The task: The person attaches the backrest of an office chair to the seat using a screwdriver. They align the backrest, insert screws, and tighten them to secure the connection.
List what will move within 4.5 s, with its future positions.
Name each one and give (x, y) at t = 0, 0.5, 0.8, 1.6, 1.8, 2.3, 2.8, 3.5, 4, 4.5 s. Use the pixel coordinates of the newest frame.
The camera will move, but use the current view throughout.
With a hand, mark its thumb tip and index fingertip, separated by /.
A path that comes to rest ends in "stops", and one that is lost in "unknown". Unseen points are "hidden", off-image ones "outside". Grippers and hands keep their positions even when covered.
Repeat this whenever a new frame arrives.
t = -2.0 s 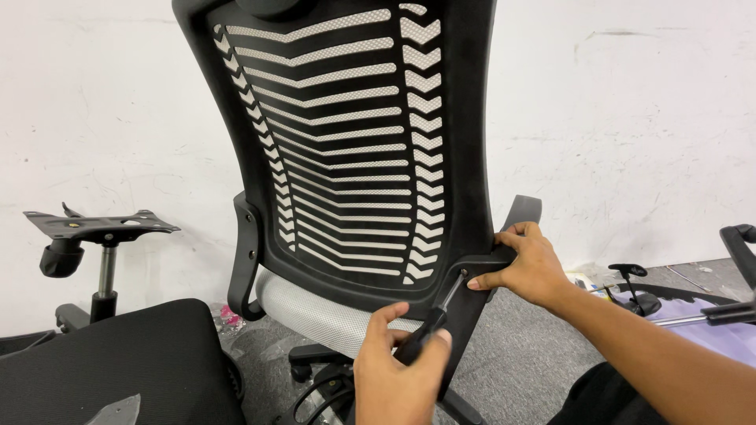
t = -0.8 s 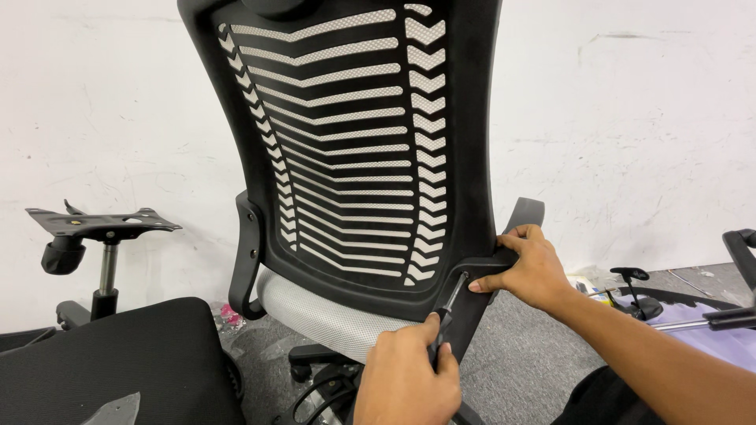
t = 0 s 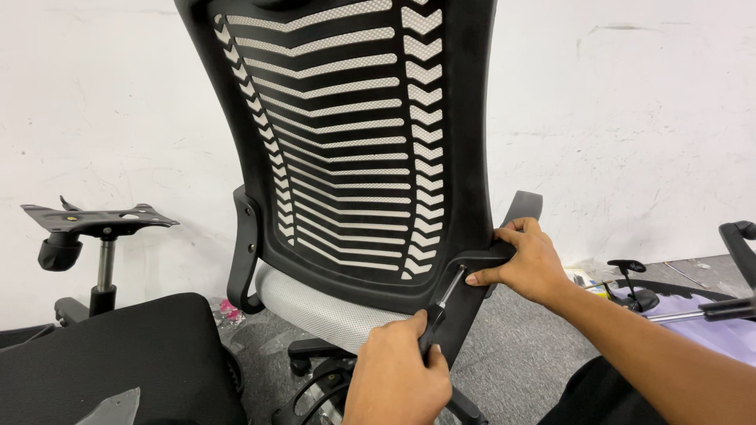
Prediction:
black-handled screwdriver: (433, 314) (433, 314) (430, 313) (421, 317) (427, 312) (436, 301) (399, 342) (384, 348) (382, 354) (379, 362)
brass-colored screw: hidden hidden hidden hidden hidden hidden (476, 283) (452, 292) (449, 301) (438, 302)
left hand: (432, 344)/(415, 321) (421, 331)/(430, 323) (427, 329)/(427, 327) (406, 317)/(410, 314) (416, 317)/(413, 307) (434, 320)/(426, 299) (391, 351)/(390, 339) (364, 356)/(376, 337) (362, 355)/(374, 386) (352, 367)/(370, 380)
right hand: (470, 285)/(496, 240) (470, 285)/(494, 241) (471, 287)/(494, 239) (468, 284)/(494, 237) (467, 282)/(492, 235) (470, 283)/(496, 236) (469, 288)/(470, 277) (459, 290)/(452, 283) (457, 299)/(451, 284) (445, 304)/(440, 302)

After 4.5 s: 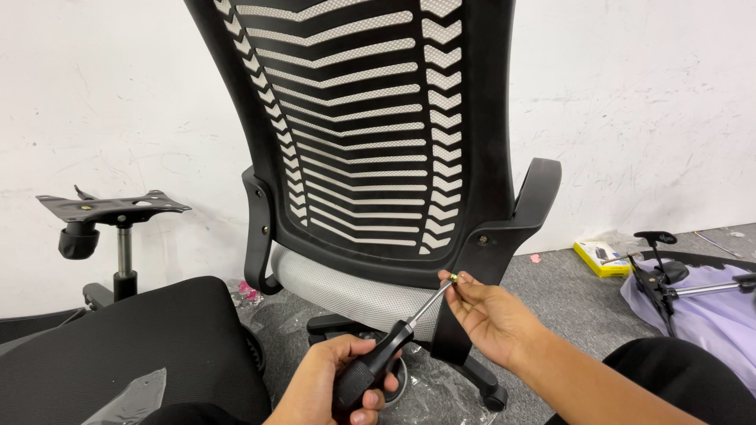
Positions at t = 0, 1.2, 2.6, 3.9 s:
black-handled screwdriver: (396, 338) (426, 338) (418, 339) (418, 338)
left hand: (368, 343)/(387, 356) (406, 343)/(415, 363) (401, 343)/(407, 362) (392, 353)/(409, 348)
right hand: (460, 279)/(455, 277) (468, 280)/(465, 285) (462, 286)/(464, 287) (461, 279)/(476, 266)

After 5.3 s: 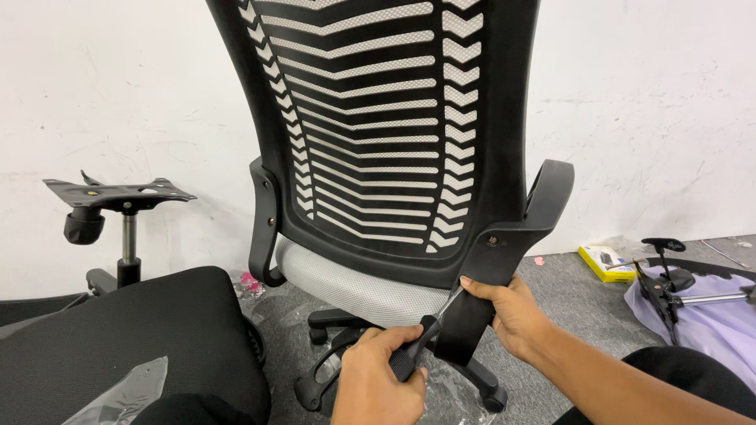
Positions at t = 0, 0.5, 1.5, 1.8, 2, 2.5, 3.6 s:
left hand: (426, 371)/(421, 327) (412, 349)/(411, 340) (412, 353)/(395, 304) (406, 359)/(402, 320) (396, 376)/(414, 337) (396, 342)/(390, 351) (391, 341)/(402, 370)
right hand: (463, 279)/(476, 270) (470, 281)/(476, 270) (469, 282)/(481, 268) (468, 280)/(479, 313) (454, 284)/(471, 318) (442, 294)/(443, 304) (452, 294)/(446, 302)

